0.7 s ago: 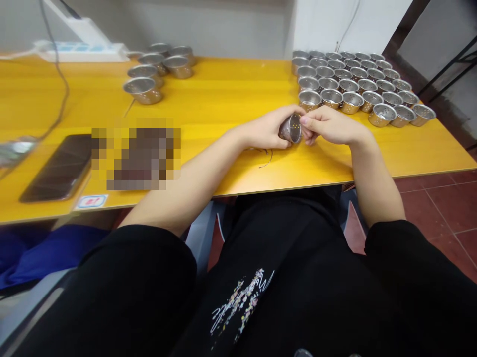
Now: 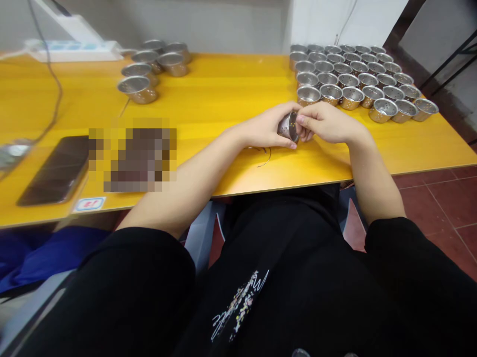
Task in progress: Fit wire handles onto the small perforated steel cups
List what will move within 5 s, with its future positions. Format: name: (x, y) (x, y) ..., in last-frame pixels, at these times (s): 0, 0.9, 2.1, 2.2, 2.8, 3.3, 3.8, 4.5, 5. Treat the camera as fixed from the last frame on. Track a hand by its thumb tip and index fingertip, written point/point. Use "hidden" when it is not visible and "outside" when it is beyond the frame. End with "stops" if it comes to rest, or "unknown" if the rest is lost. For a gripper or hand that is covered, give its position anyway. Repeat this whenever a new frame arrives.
curved wire handle: hidden hidden hidden hidden hidden (296, 121) (303, 113) (298, 125) (300, 127)
left hand: (298, 154)/(303, 121) (291, 152)/(301, 121) (293, 156)/(303, 123) (294, 156)/(302, 123) (296, 152)/(303, 117) (297, 145)/(302, 119) (297, 137)/(299, 115) (300, 148)/(305, 119) (302, 146)/(306, 120)
right hand: (281, 124)/(300, 133) (282, 129)/(299, 139) (284, 135)/(300, 143) (284, 134)/(299, 142) (288, 130)/(298, 130) (291, 123)/(297, 120) (292, 112)/(300, 108) (286, 119)/(308, 127) (291, 126)/(310, 128)

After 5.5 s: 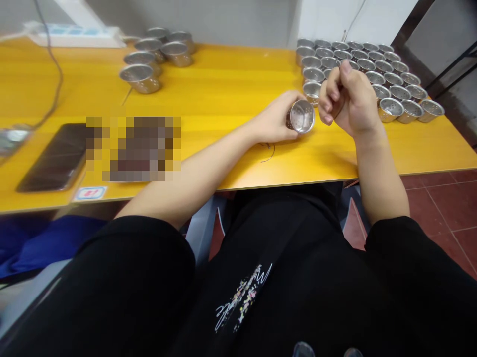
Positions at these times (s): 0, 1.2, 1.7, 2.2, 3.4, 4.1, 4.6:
small perforated steel cup: (300, 117) (282, 93) (289, 104) (287, 107) (286, 107) (335, 99) (365, 113)
curved wire handle: (303, 118) (292, 89) (300, 100) hidden hidden (337, 85) hidden
left hand: (301, 141)/(305, 108) (289, 116)/(291, 81) (288, 128)/(294, 96) (289, 128)/(294, 97) (300, 128)/(292, 99) (294, 130)/(296, 104) (292, 129)/(295, 105)
right hand: (331, 44)/(332, 98) (292, 81)/(308, 106) (280, 89)/(296, 108) unknown

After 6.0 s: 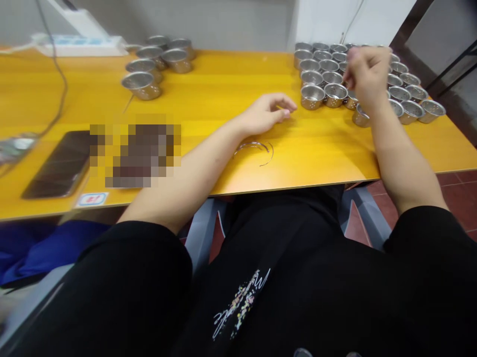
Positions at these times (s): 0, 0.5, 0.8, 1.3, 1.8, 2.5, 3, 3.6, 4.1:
curved wire handle: hidden hidden hidden (262, 131) (263, 112) (273, 94) (277, 89) stops
left hand: (287, 119)/(291, 113) (272, 111)/(273, 106) (273, 112)/(272, 106) (271, 114)/(274, 107) (262, 128)/(252, 123) (259, 136)/(265, 132) (270, 159)/(269, 158) (269, 159)/(267, 160) (273, 156)/(273, 154)
right hand: (342, 42)/(339, 80) (264, 141)/(260, 140) (271, 132)/(270, 135) (270, 131)/(271, 132) (258, 115)/(270, 117) (267, 100)/(282, 101) (274, 97)/(285, 99) (269, 90)/(286, 97) (272, 91)/(286, 97)

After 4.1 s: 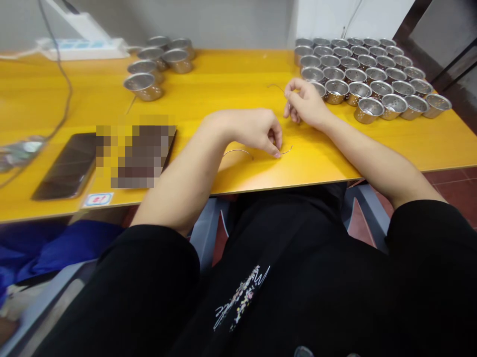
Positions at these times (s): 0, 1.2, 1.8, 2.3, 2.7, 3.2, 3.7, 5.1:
curved wire handle: (277, 86) (275, 90) (274, 92) (274, 95) (274, 95) (274, 96) (274, 96) (274, 104)
left hand: (275, 154)/(274, 152) (260, 128)/(259, 122) (259, 126)/(259, 122) (258, 123)/(260, 120) (258, 127)/(261, 119) (261, 124)/(261, 117) (264, 122)/(261, 115) (243, 97)/(225, 87)
right hand: (272, 88)/(287, 94) (270, 92)/(286, 98) (270, 95)/(286, 99) (271, 97)/(285, 100) (270, 96)/(284, 101) (273, 97)/(283, 101) (272, 100)/(283, 102) (276, 111)/(284, 107)

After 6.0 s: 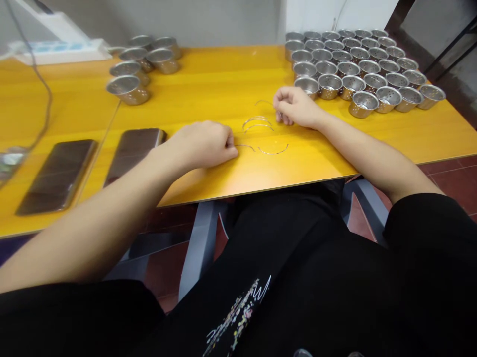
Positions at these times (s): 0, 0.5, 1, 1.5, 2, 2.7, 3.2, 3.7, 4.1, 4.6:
small perforated steel cup: (163, 60) (163, 60) (163, 60) (163, 60) (163, 60) (163, 60) (163, 60) (168, 62) (171, 62) (229, 113)
curved wire handle: (274, 153) (274, 153) (266, 151) (260, 150) (260, 138) hidden hidden hidden hidden hidden
curved wire handle: (241, 146) (265, 138) (259, 136) (259, 136) (258, 135) hidden hidden hidden hidden hidden
bunch of curved wire handles: (258, 122) (258, 122) (258, 122) (258, 122) (258, 122) (265, 114) hidden hidden hidden hidden
left hand: (232, 155)/(226, 153) (256, 133)/(252, 133) (271, 177)/(271, 179) (255, 153)/(261, 157) (255, 138)/(252, 111) (275, 109)/(258, 114) (264, 69)/(250, 74) unknown

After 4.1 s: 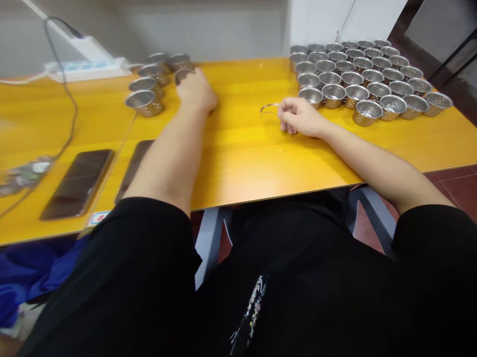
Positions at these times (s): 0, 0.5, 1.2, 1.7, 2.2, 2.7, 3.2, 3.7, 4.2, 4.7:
small perforated steel cup: (183, 77) (236, 124) (260, 141) (259, 114) (252, 105) (256, 109) (262, 116) stops
curved wire handle: (269, 105) (269, 104) (267, 105) (279, 111) (276, 106) (278, 107) (278, 101) (282, 95) (280, 101) (282, 93)
left hand: (224, 86)/(199, 78) (245, 134)/(246, 127) (263, 156)/(264, 137) (280, 130)/(270, 92) (282, 114)/(261, 79) (285, 119)/(268, 86) (284, 133)/(276, 97) stops
right hand: (271, 119)/(281, 112) (270, 117)/(281, 110) (267, 112)/(282, 108) (268, 117)/(275, 105) (279, 119)/(281, 109) (270, 113)/(283, 106) (270, 104)/(280, 106) (273, 105)/(283, 107) (273, 97)/(285, 108) (271, 86)/(281, 102)

